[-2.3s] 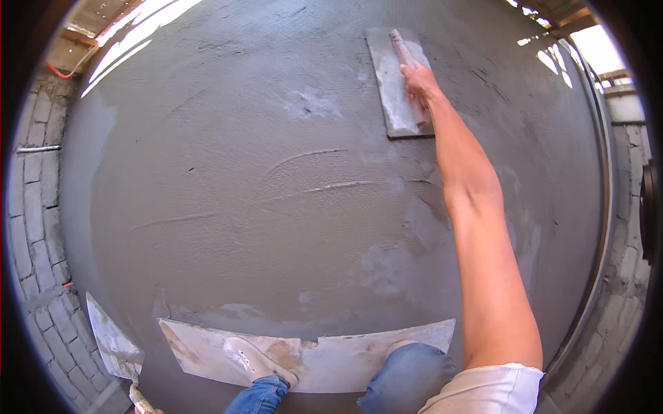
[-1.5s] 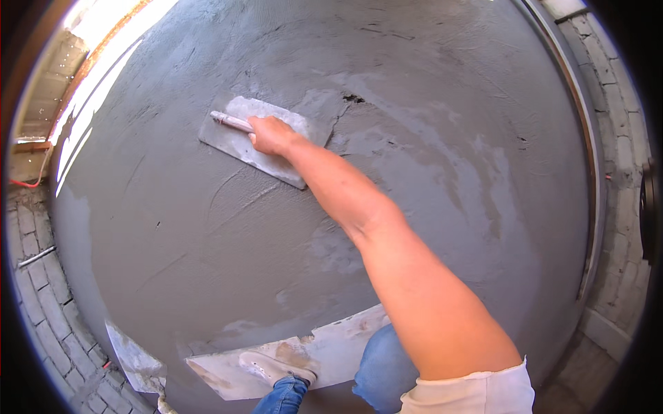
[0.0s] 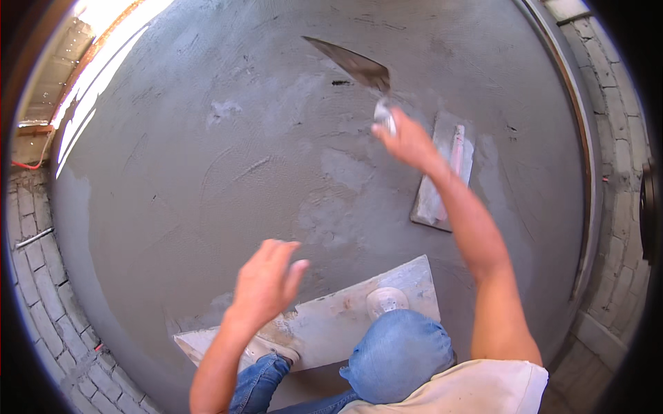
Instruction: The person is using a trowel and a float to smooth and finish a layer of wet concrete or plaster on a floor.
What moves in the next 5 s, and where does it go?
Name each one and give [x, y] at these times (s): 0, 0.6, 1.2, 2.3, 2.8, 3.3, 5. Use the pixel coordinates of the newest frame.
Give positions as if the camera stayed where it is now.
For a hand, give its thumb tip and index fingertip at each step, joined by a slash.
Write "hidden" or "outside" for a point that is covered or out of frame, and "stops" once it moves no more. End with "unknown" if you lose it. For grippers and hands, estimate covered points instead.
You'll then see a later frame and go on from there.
rectangular float with pink handle: [445, 174] [445, 174] [445, 174] [439, 172] [303, 139] [446, 140] [330, 57]
pointed trowel with white handle: [371, 79] [348, 77] [347, 70] [276, 181] [217, 160] [166, 150] [176, 132]
left hand: [303, 265]/[296, 248] [237, 351]/[224, 325] [230, 345]/[217, 320] [289, 275]/[278, 251] [203, 240]/[191, 216] [151, 202]/[145, 186] [159, 170]/[160, 162]
right hand: [375, 131]/[385, 121] [371, 107]/[385, 95] [369, 106]/[383, 94] [446, 172]/[448, 162] [301, 121]/[304, 111] [456, 129]/[452, 134] [334, 40]/[335, 49]

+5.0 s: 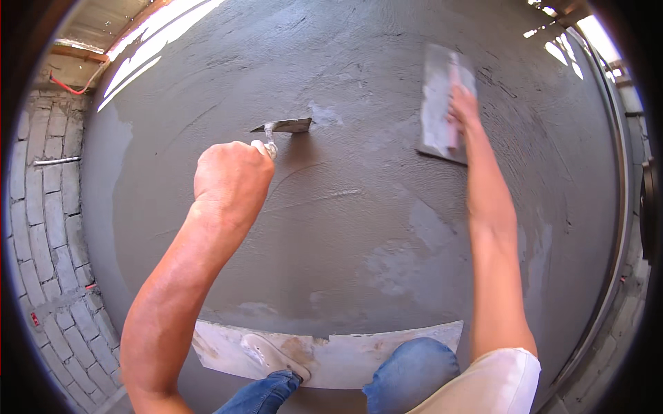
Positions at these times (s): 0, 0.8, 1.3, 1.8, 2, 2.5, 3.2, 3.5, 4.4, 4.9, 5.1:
rectangular float with pink handle: [449, 103] [484, 118] [526, 233] [538, 237] [533, 211] [436, 77] [350, 82] [458, 87] [517, 298] [520, 193] [449, 159]
pointed trowel with white handle: [276, 130] [288, 128] [293, 127] [303, 128] [284, 126] [281, 120] [293, 115] [296, 116] [298, 125] [299, 127] [303, 127]
left hand: [241, 170]/[245, 160] [250, 168]/[252, 160] [250, 161]/[244, 147] [267, 146]/[254, 136] [246, 154]/[237, 141] [250, 151]/[242, 139] [258, 147]/[249, 134] [256, 145]/[249, 133] [247, 134]/[234, 123] [248, 135]/[233, 126] [257, 137]/[240, 124]
right hand: [453, 84]/[450, 93] [486, 100]/[486, 105] [537, 226]/[532, 228] [547, 235]/[546, 234] [543, 206]/[540, 204] [436, 65]/[436, 62] [341, 69]/[342, 65] [459, 77]/[462, 76] [526, 298]/[525, 297] [527, 183]/[525, 180] [449, 148]/[449, 136]

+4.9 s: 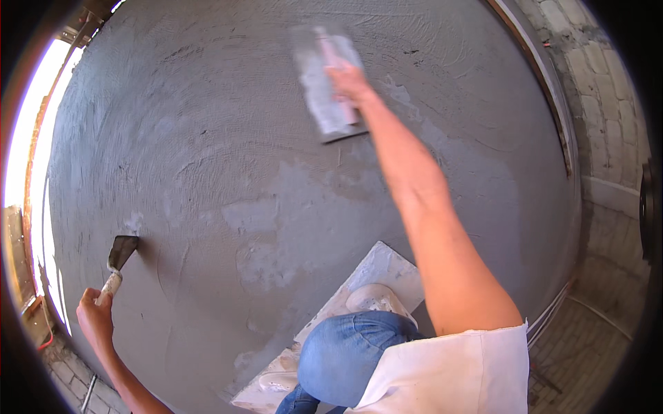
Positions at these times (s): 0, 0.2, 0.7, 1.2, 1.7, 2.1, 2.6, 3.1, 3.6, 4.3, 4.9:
rectangular float with pink handle: [331, 83] [228, 142] [322, 115] [447, 173] [235, 120] [248, 271] [332, 106] [435, 170] [203, 151] [278, 117] [464, 178]
pointed trowel with white handle: [119, 259] [116, 261] [117, 261] [115, 262] [111, 270] [110, 275] [113, 266] [111, 264] [110, 272] [117, 259] [117, 258]
right hand: [326, 69]/[329, 65] [212, 140]/[213, 125] [316, 106]/[320, 94] [456, 169]/[456, 170] [227, 116]/[228, 112] [259, 277]/[235, 272] [331, 101]/[330, 84] [444, 165]/[444, 158] [195, 147]/[196, 139] [267, 109]/[269, 97] [471, 170]/[472, 169]

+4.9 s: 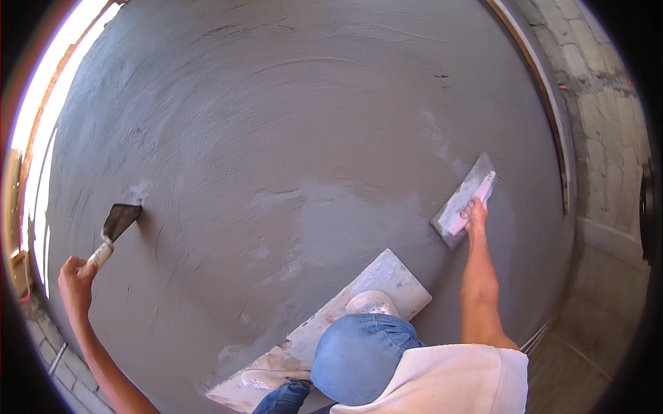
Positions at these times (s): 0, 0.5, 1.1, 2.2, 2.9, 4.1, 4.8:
rectangular float with pink handle: [465, 200] [307, 79] [255, 221] [441, 129] [217, 217] [459, 177] [449, 148]
pointed trowel with white handle: [115, 229] [110, 233] [112, 231] [114, 222] [104, 240] [112, 228] [113, 229]
left hand: [89, 267]/[83, 271] [93, 270]/[85, 270] [88, 263]/[81, 266] [89, 253]/[82, 256] [91, 262]/[84, 265] [81, 255]/[77, 260] [86, 257]/[80, 261]
right hand: [473, 193]/[474, 192] [299, 65]/[301, 61] [254, 235]/[233, 218] [450, 118]/[451, 121] [216, 227]/[205, 217] [462, 172]/[468, 166] [458, 138]/[458, 141]

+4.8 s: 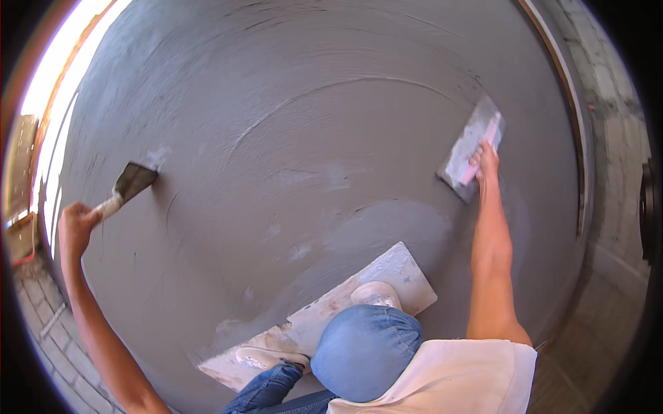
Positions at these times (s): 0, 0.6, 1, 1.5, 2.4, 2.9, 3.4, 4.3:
rectangular float with pink handle: [472, 148] [250, 232] [235, 228] [267, 56] [489, 229] [490, 146] [336, 31] [266, 193]
left hand: [95, 214]/[88, 217] [95, 213]/[87, 215] [102, 216]/[93, 221] [98, 225]/[90, 227] [94, 215]/[90, 220] [93, 226]/[87, 231] stops
right hand: [483, 139]/[483, 142] [242, 248]/[227, 228] [238, 240]/[220, 234] [259, 47]/[261, 42] [498, 223]/[495, 226] [502, 138]/[499, 141] [331, 15]/[334, 15] [259, 206]/[244, 190]

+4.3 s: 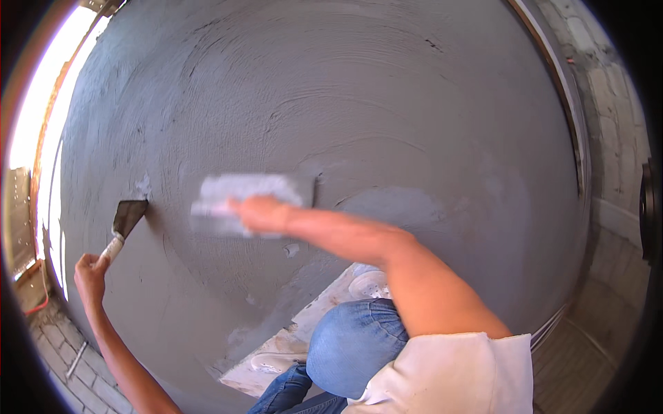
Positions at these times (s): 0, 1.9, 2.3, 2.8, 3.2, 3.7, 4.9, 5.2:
rectangular float with pink handle: [254, 204] [229, 265] [258, 120] [258, 190] [180, 204] [176, 260] [152, 190] [164, 281]
pointed trowel with white handle: [124, 225] [130, 232] [99, 312] [153, 335] [131, 324] [126, 344] [141, 347] [142, 355]
left hand: [104, 258]/[99, 264] [115, 247]/[108, 249] [106, 372]/[110, 367] [166, 383]/[155, 373] [153, 371]/[141, 365] [155, 392]/[144, 388] [163, 391]/[151, 384] [166, 400]/[155, 395]
right hand: [249, 217]/[234, 204] [233, 273]/[224, 271] [247, 116]/[247, 100] [255, 182]/[259, 172] [167, 200]/[170, 186] [173, 264]/[168, 257] [137, 188]/[137, 169] [158, 286]/[160, 284]

